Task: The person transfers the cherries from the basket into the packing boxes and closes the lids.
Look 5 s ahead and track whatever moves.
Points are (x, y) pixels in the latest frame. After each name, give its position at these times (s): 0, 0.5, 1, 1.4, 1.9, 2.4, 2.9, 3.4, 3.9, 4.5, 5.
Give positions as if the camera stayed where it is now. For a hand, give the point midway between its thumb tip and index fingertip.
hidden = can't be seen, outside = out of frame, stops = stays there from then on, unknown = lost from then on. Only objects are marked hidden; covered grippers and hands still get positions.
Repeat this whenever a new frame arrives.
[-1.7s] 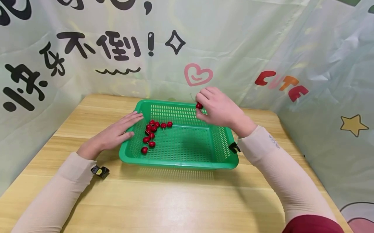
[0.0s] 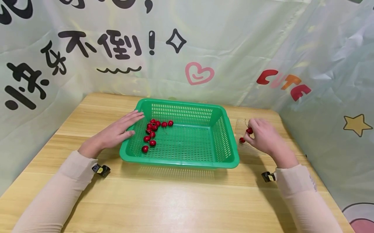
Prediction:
red cherry: (250, 131) (250, 138) (249, 142) (246, 145) (245, 144) (247, 144) stops
right hand: (254, 133) (251, 140) (251, 145) (248, 147) (246, 148) (249, 140) (239, 122) (216, 110) (194, 105) (176, 105) (163, 111)

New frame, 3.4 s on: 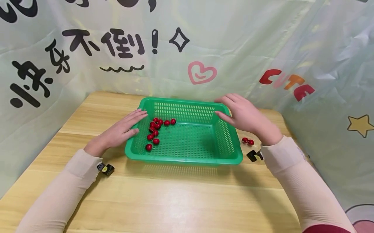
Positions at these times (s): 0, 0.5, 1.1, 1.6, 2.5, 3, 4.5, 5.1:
red cherry: (156, 141) (156, 141) (156, 141) (156, 141) (156, 141) (156, 141) (158, 131) (166, 118)
right hand: (219, 109) (197, 104) (179, 104) (166, 109) (158, 132) (157, 137) (158, 133) (163, 123)

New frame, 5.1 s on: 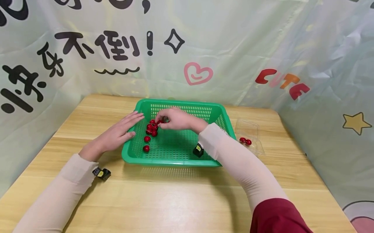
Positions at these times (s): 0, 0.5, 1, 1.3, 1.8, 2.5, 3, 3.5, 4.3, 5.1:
red cherry: (162, 120) (165, 119) (170, 117) (177, 116) (190, 113) (207, 106) (224, 107) (239, 114) (253, 129) (256, 137)
right hand: (160, 125) (164, 123) (172, 121) (180, 118) (194, 114) (210, 107) (227, 109) (243, 116) (255, 131) (258, 139)

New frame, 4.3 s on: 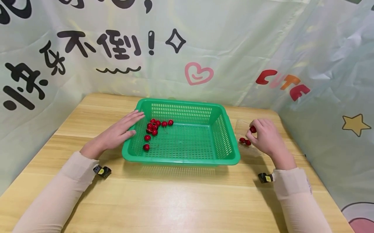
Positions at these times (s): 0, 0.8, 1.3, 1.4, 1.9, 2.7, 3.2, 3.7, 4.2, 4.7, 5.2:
red cherry: (253, 129) (256, 137) (256, 140) (256, 141) (255, 142) stops
right hand: (255, 131) (258, 139) (257, 142) (257, 143) (257, 145) (257, 145) (257, 137) (253, 129) (237, 123) (217, 120) (196, 115)

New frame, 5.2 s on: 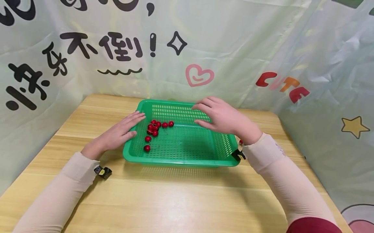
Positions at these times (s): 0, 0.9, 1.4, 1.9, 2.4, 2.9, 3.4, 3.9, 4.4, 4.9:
red cherry: (147, 148) (147, 148) (147, 148) (147, 148) (147, 148) (148, 149) (150, 140) (154, 129) (157, 125) (161, 120)
right hand: (197, 117) (162, 118) (153, 126) (150, 135) (146, 146) (148, 153) (149, 146) (152, 135) (156, 128) (160, 124)

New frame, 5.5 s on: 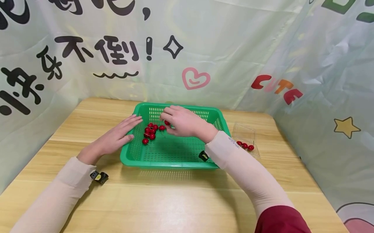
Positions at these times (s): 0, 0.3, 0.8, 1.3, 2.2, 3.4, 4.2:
red cherry: (167, 122) (175, 123) (188, 121) (204, 115) (232, 118) (245, 136) (244, 145)
right hand: (169, 124) (178, 124) (192, 122) (207, 116) (233, 121) (247, 138) (244, 150)

